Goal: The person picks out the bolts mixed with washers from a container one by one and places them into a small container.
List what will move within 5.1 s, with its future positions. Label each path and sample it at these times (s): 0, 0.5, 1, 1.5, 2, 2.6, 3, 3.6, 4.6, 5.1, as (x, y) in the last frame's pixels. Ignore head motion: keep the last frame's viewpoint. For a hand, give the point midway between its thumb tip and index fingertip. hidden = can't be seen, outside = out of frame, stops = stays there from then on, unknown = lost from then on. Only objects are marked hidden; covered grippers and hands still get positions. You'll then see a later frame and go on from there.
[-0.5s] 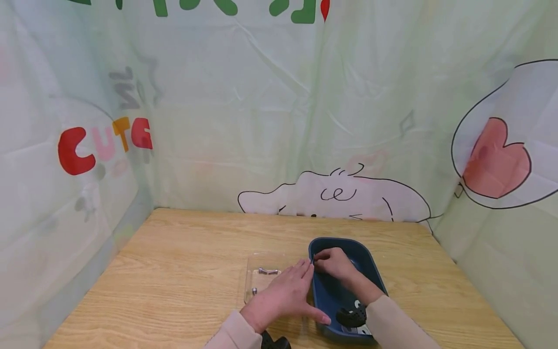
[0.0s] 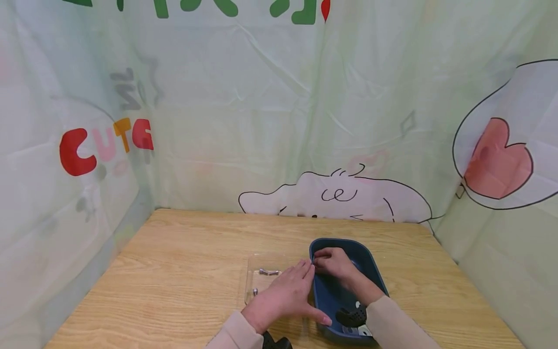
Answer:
small silver bolt: hidden hidden hidden (315, 266) (319, 261) (310, 252) (296, 256) (281, 268) (257, 291) (257, 291)
right hand: (328, 257) (328, 258) (327, 259) (326, 261) (329, 252) (321, 245) (306, 250) (290, 258) (280, 268) (287, 264)

